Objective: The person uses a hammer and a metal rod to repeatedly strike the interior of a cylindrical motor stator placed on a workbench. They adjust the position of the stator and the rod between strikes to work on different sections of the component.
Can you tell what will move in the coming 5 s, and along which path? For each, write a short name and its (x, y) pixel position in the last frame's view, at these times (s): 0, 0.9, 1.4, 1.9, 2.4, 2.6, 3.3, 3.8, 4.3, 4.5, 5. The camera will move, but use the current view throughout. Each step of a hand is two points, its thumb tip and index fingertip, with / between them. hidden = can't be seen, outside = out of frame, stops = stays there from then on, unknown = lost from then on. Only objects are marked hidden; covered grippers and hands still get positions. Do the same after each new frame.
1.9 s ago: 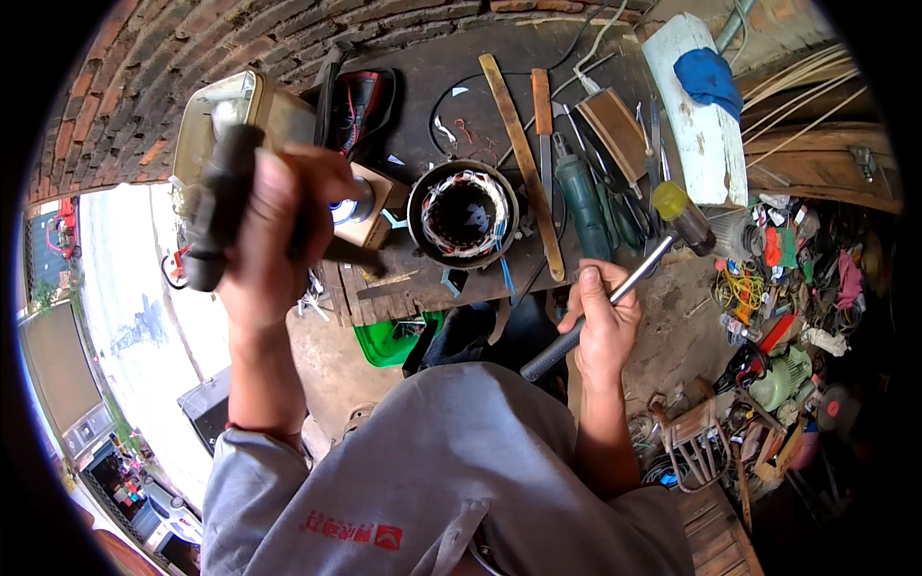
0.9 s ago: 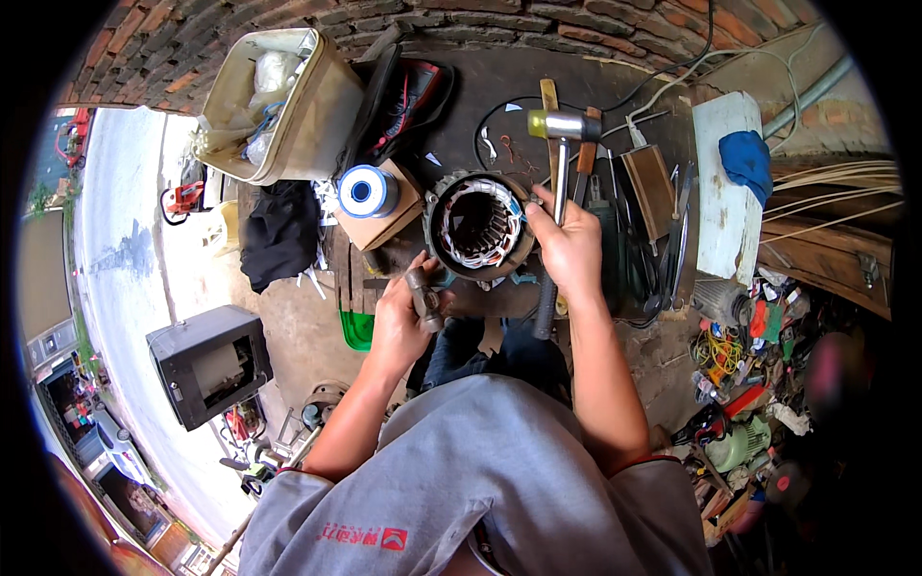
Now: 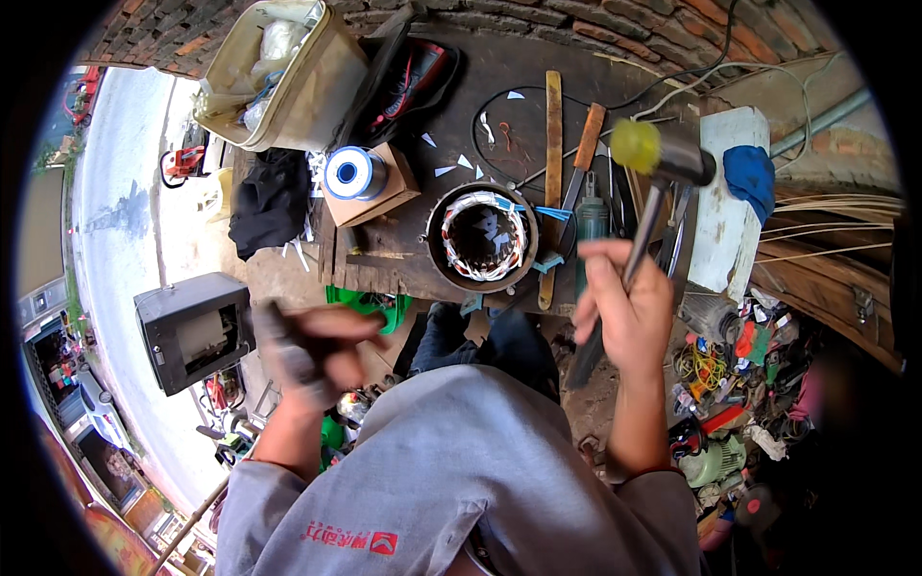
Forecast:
steel hammer with wooden handle: (295, 356) (358, 303) (352, 304) (358, 263) (363, 237) (352, 240) (398, 146) (406, 138) (370, 210) (389, 210) (385, 294)
yellow-faced mallet with metal shaft: (638, 248) (517, 303) (685, 237) (733, 261) (715, 272) (662, 286) (457, 303) (450, 305) (565, 304) (540, 290) (555, 212)
left hand: (344, 372)/(368, 339) (425, 255)/(407, 292) (420, 251)/(400, 290) (436, 219)/(417, 273) (447, 201)/(416, 257) (429, 207)/(402, 254) (479, 177)/(444, 198) (477, 170)/(427, 191) (399, 199)/(402, 190) (424, 204)/(425, 191) (412, 281)/(416, 272)
right hand: (592, 259)/(582, 256) (548, 316)/(553, 257) (638, 265)/(668, 208) (705, 270)/(733, 227) (706, 283)/(726, 236) (638, 297)/(674, 252) (464, 319)/(518, 274) (456, 330)/(509, 291) (539, 293)/(561, 266) (512, 279)/(533, 251) (526, 219)/(523, 189)

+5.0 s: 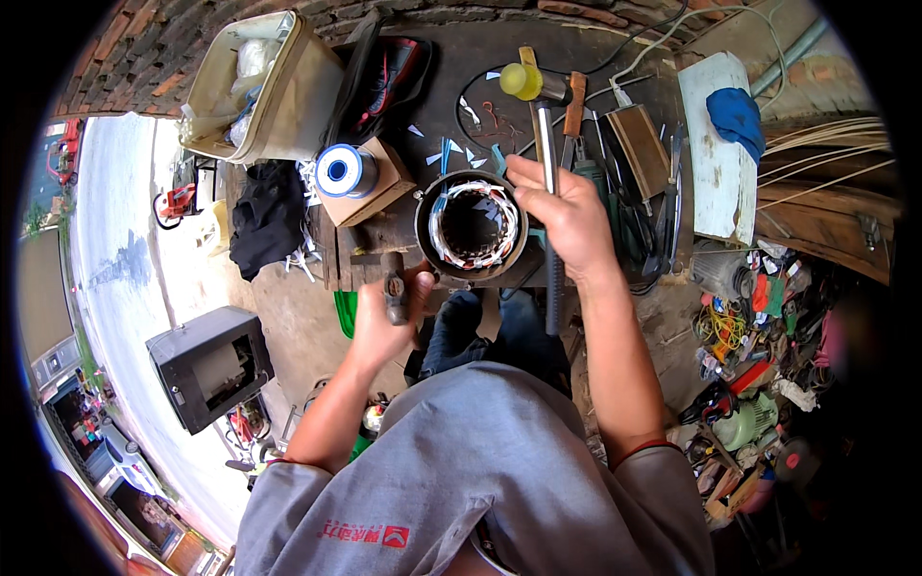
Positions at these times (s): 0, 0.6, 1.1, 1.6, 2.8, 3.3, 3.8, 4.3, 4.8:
steel hammer with wooden handle: (395, 288) (353, 229) (346, 233) (356, 208) (294, 265) (298, 360) (406, 377) (517, 372) (362, 361)
yellow-faced mallet with metal shaft: (550, 180) (672, 289) (616, 282) (558, 301) (638, 365) (616, 349) (586, 332) (601, 310) (641, 280)
left hand: (419, 270)/(423, 263) (424, 201)/(393, 246) (428, 193)/(394, 248) (446, 201)/(403, 237) (216, 294)/(217, 300) (347, 361)/(318, 373) (485, 412)/(446, 383) (575, 396)/(554, 357) (447, 379)/(444, 329)
right hand: (522, 191)/(516, 164) (675, 304)/(683, 254) (612, 301)/(641, 243) (550, 320)/(584, 270) (612, 367)/(633, 330) (578, 358)/(588, 351) (522, 385)/(561, 342) (565, 366)/(590, 331) (610, 308)/(620, 303)

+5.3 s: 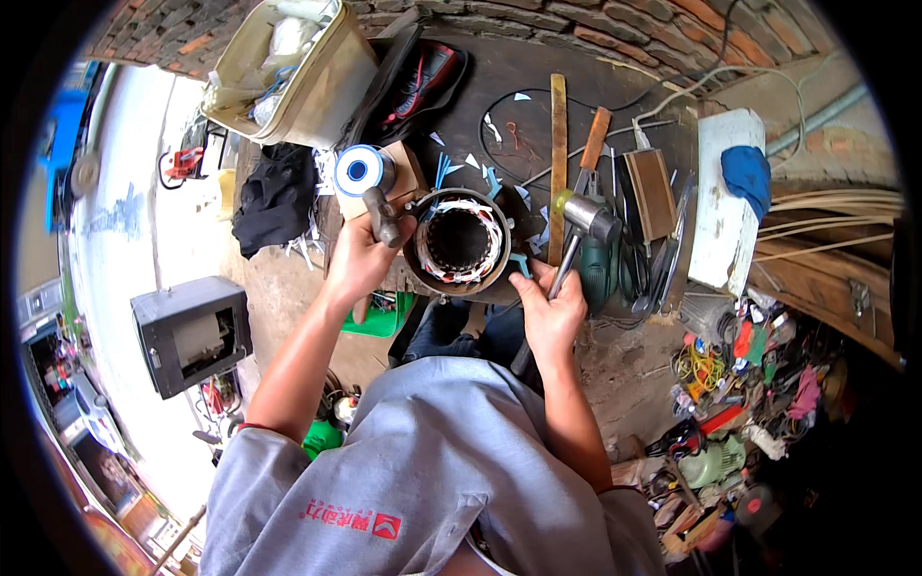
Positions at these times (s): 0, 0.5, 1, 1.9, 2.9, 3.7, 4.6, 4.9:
steel hammer with wooden handle: (382, 220) (390, 249) (426, 217) (394, 196) (424, 210) (484, 176) (326, 240) (425, 330)
yellow-faced mallet with metal shaft: (563, 269) (577, 191) (576, 180) (650, 349) (553, 343) (452, 302) (572, 393) (544, 401)
cylindrical motor stator: (458, 242) (474, 237) (466, 235) (488, 239) stops
left hand: (407, 221)/(405, 206) (417, 250)/(407, 211) (430, 237)/(414, 177) (483, 238)/(403, 225) (492, 214)/(436, 220) (525, 206)/(476, 205) (188, 208)/(219, 216) (352, 378)/(337, 342)
right hand: (519, 279)/(543, 282) (530, 198)/(550, 204) (516, 196)/(538, 201) (609, 358)/(589, 333) (535, 358)/(579, 318) (423, 309)/(478, 271) (550, 404)/(556, 404) (492, 405)/(528, 387)

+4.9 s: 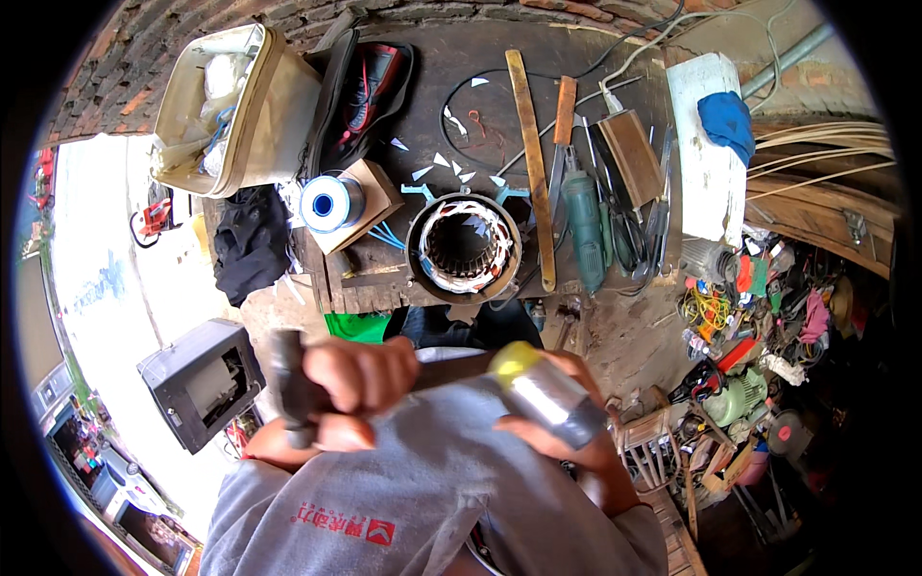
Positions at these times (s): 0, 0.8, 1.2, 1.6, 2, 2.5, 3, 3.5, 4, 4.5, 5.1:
steel hammer with wooden handle: (418, 377) (472, 108) (479, 127) stops
yellow-faced mallet with metal shaft: (555, 403) (495, 119) (503, 139) stops
long flat bamboo strip: (534, 166) (534, 166) (534, 168) (582, 131) (667, 379) (521, 418) (549, 424) (553, 408) (561, 403) (597, 364) (625, 318)
left hand: (359, 443)/(336, 406) (455, 374)/(449, 368) (446, 361)/(437, 355) (423, 356)/(411, 346) (422, 312)/(450, 266) (425, 303)/(450, 275) (425, 303)/(452, 276) (428, 296)/(451, 279) (429, 302)/(454, 276) (465, 341)/(472, 275) (500, 294)/(478, 276)
right hand: (505, 411)/(536, 387) (488, 135)/(503, 130) (530, 141)/(545, 136) (575, 113)/(596, 109) (780, 427)/(756, 397) (530, 435)/(500, 429) (550, 411)/(533, 428) (534, 381)/(550, 405) (507, 386)/(534, 406) (526, 330)/(547, 351) (519, 287)/(551, 305)

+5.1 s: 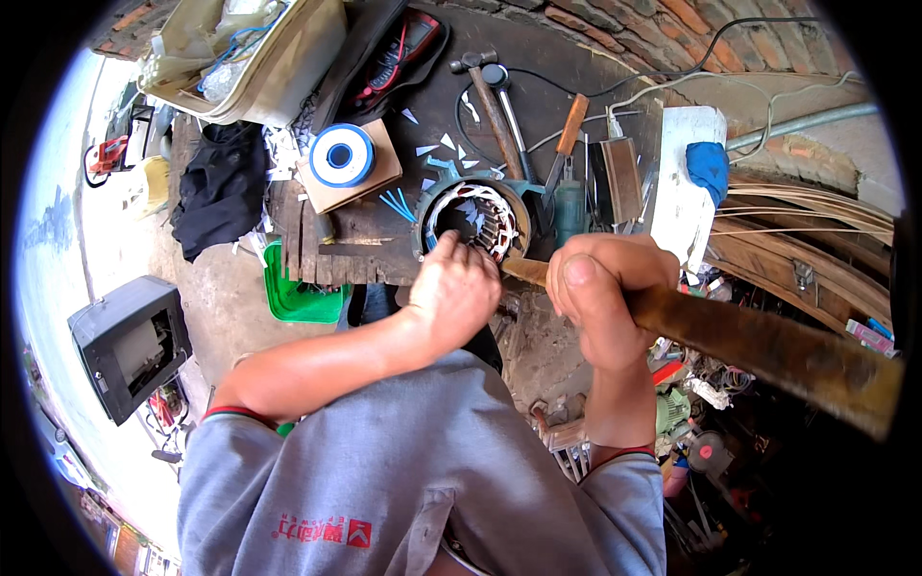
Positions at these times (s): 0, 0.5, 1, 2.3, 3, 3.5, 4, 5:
long flat bamboo strip: (663, 314) (677, 273) (688, 273) (583, 230) (643, 211) (662, 177) (662, 201) (595, 161)
left hand: (488, 286)/(469, 265) (506, 279)/(483, 247) (499, 277)/(487, 242) (493, 274)/(498, 229) (502, 276)/(497, 228) (504, 274)/(499, 224) (503, 273)/(496, 224) (404, 349)/(398, 328)
right hand: (563, 278)/(583, 299) (582, 231)/(596, 272) (596, 249)/(620, 262) (584, 245)/(564, 279) (565, 161)/(556, 217) (508, 168)/(535, 215) (507, 162)/(527, 209) (604, 214)/(612, 190)

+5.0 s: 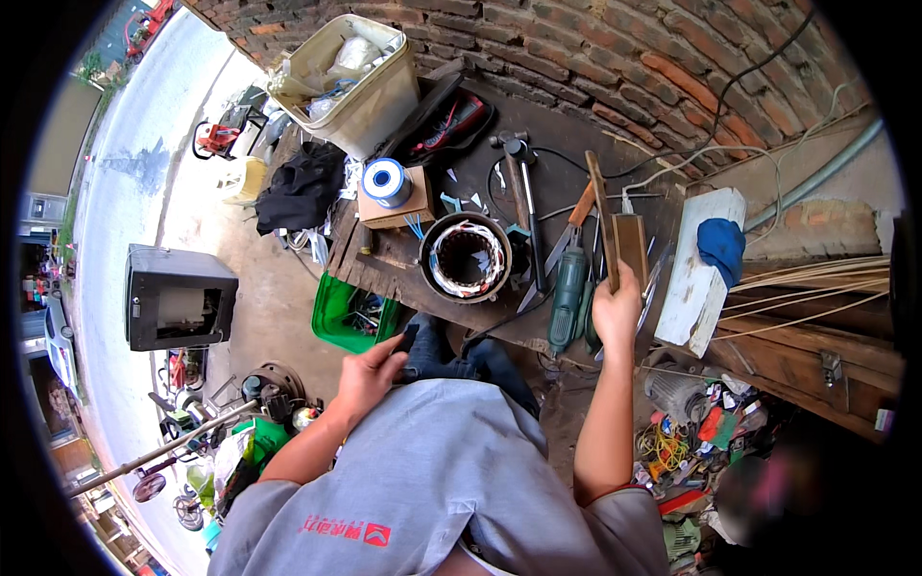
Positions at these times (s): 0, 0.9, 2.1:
long flat bamboo strip: (605, 230) (602, 261) (602, 261)
left hand: (398, 358)/(400, 339) (375, 359)/(373, 340) (382, 353)/(384, 351)
right hand: (608, 280)/(620, 259) (539, 391)/(544, 382) (471, 456)/(472, 449)

